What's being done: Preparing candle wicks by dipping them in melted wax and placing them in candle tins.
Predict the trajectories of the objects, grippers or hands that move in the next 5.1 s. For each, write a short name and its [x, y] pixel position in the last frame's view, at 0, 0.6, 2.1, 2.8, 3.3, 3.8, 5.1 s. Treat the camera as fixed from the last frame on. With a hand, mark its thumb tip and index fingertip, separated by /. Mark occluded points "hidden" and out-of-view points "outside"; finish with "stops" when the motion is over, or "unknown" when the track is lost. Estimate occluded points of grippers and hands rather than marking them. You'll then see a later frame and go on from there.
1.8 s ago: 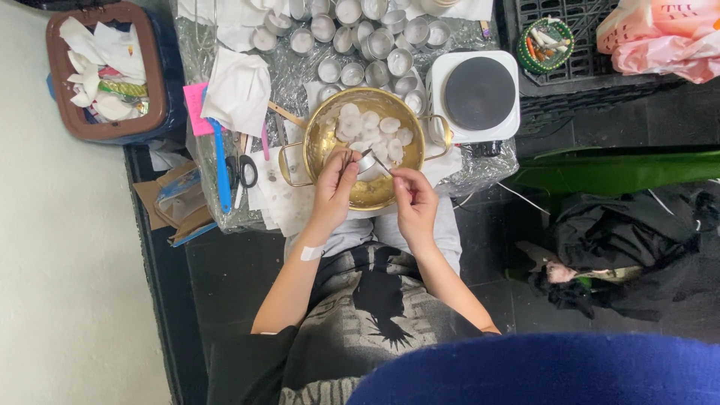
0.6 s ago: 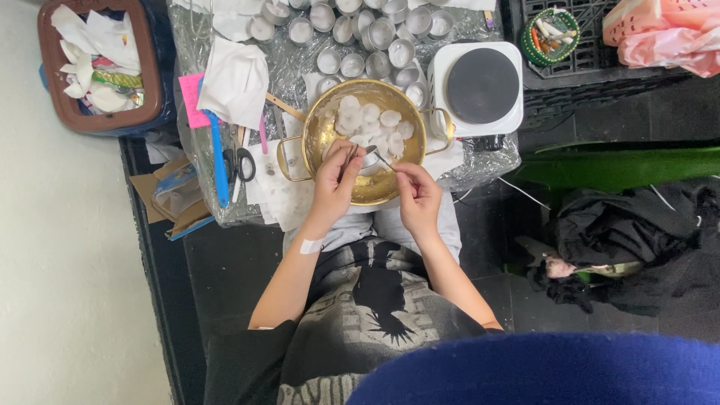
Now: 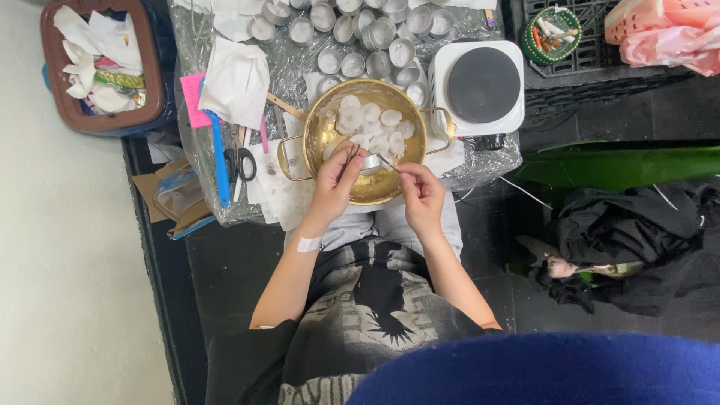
small metal candle tin: [370, 160] [366, 163] [364, 168] [370, 160] [367, 152] stops
metal tweezers: [350, 158] [348, 156] [345, 156] [347, 161] [343, 160] [345, 170] [350, 172]
right hand: [402, 176]/[399, 169] [399, 179]/[395, 172] [396, 179]/[391, 174] [406, 176]/[402, 169] [387, 166]/[385, 157] [381, 166]/[380, 158] [381, 168]/[380, 162]

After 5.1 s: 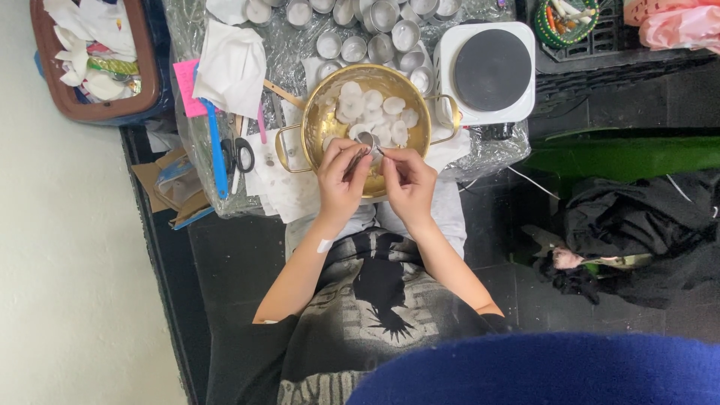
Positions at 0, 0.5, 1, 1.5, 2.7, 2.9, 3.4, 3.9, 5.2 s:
small metal candle tin: [367, 143] [371, 142] [370, 143] [369, 145] [371, 154] [373, 155] [371, 154] [373, 158] [376, 165]
pink-handled metal pick: [384, 154] [383, 162] [385, 157] [387, 159] [384, 163] [386, 160] [395, 161] [399, 155] [388, 173]
left hand: [369, 157]/[365, 148] [370, 157]/[365, 147] [371, 158]/[367, 148] [368, 158]/[365, 152] [366, 155]/[365, 158] [369, 157]/[367, 162] [367, 155]/[366, 159] [370, 157]/[367, 161] [375, 162]/[370, 167]
right hand: [386, 159]/[385, 153] [384, 165]/[385, 163] [388, 161]/[388, 156] [390, 163]/[389, 158] [388, 166]/[386, 160] [391, 161]/[388, 156] [401, 163]/[396, 158] [402, 158]/[405, 149] [391, 173]/[387, 168]

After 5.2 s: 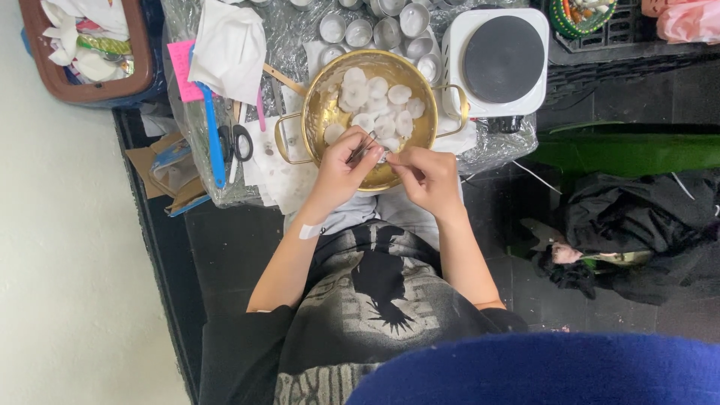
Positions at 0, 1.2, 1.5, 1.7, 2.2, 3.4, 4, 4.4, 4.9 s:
small metal candle tin: [380, 154] [381, 152] [377, 146] [380, 162] [376, 164] [378, 161] [374, 157] [377, 158] [507, 67]
metal tweezers: [360, 150] [361, 148] [356, 164] [369, 181] [362, 180] [361, 174] [356, 169] [361, 172] [364, 161]
pink-handled metal pick: [393, 163] [395, 164] [410, 158] [413, 163] [404, 162] [406, 171] [407, 169] [413, 170] hidden
left hand: [380, 151]/[374, 156] [381, 151]/[374, 155] [375, 156]/[371, 152] [383, 180]/[380, 169] [377, 178]/[376, 170] [377, 168]/[374, 162] [374, 165]/[368, 160] [377, 166]/[371, 160] [377, 161]/[380, 149]
right hand: [395, 163]/[392, 158] [396, 165]/[398, 163] [410, 161]/[412, 154] [405, 158]/[412, 155] [398, 167]/[400, 151] [384, 171]/[385, 153] [391, 168]/[388, 155] [397, 167]/[390, 155] [516, 83]/[517, 77]

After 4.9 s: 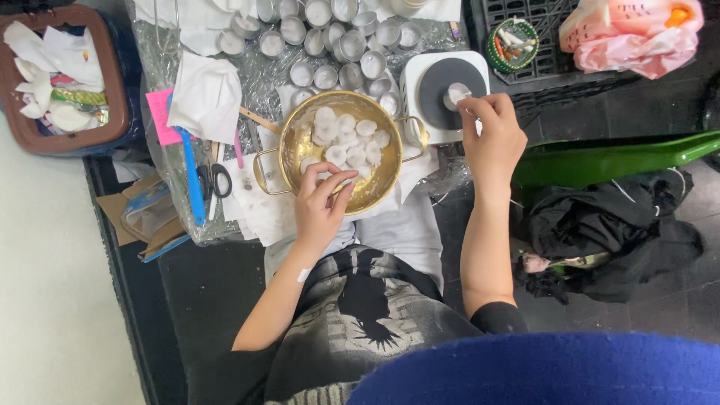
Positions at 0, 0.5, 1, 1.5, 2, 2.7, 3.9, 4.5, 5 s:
small metal candle tin: [271, 44] [271, 44] [271, 44] [271, 44] [284, 46] [344, 151] [351, 147] [353, 148] [347, 146]
metal tweezers: [341, 186] [339, 182] [345, 179] hidden hidden [324, 153] [317, 156] [316, 157] [311, 149]
left hand: [353, 185]/[355, 173] [352, 180]/[348, 173] [353, 181]/[348, 170] [273, 73]/[256, 70] [294, 56]/[273, 35] [331, 151]/[332, 150] [350, 165]/[325, 159] [348, 162]/[318, 163] [339, 153]/[320, 157]
right hand: [466, 110]/[465, 105] [401, 165]/[400, 163] [368, 175]/[361, 163] [370, 174]/[366, 171] [369, 175]/[366, 172] [355, 154]/[355, 136] [358, 162]/[355, 129] stops

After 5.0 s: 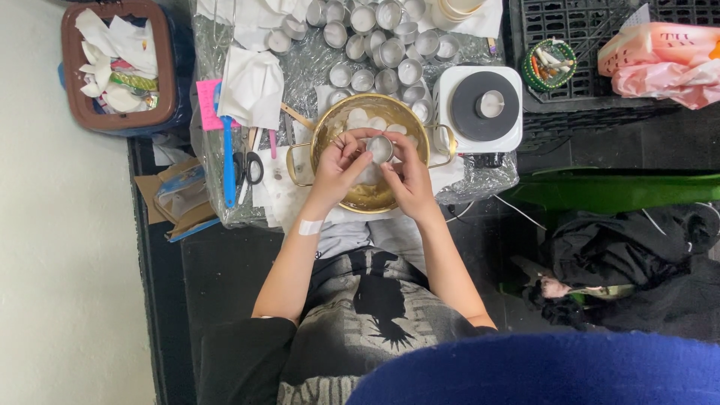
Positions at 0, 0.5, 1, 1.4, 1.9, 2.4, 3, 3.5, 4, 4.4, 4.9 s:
small metal candle tin: [379, 149] [377, 149] [377, 161] [377, 166] [367, 153] [366, 156] [375, 148] [369, 150] [372, 152] [375, 153] [406, 165]
metal tweezers: [343, 150] [340, 146] [351, 163] [354, 168] [337, 158] [337, 158] [339, 150] [342, 161] stops
right hand: [383, 165]/[388, 133] [383, 165]/[388, 132] [384, 158]/[384, 150] [385, 156]/[387, 149] [387, 159]/[386, 146] [374, 173]/[370, 166] [385, 163]/[381, 156] [381, 161]/[387, 137] [383, 152]/[385, 139] [385, 154]/[386, 141] [412, 158]/[416, 156]

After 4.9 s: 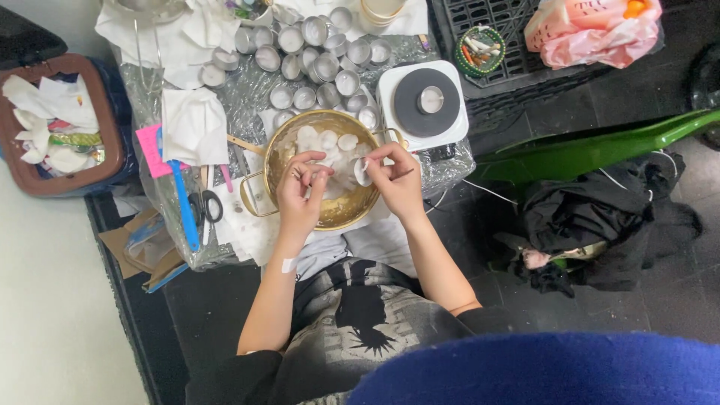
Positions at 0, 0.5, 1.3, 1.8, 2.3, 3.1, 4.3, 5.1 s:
small metal candle tin: [362, 171] [426, 163] [450, 120] [435, 151] [453, 112] [442, 110] stops
left hand: [324, 173]/[311, 184] [330, 175]/[315, 186] [331, 175]/[315, 186] [337, 177]/[319, 187] [337, 178]/[319, 188] [333, 175]/[328, 177] [326, 172]/[325, 165] [325, 169]/[327, 156]
right hand: [368, 163]/[371, 160] [436, 153]/[445, 152] [463, 114]/[466, 114] [441, 140]/[437, 139] [463, 105]/[470, 105] [396, 157]/[386, 162] [492, 144]/[489, 127] [496, 136]/[498, 130]

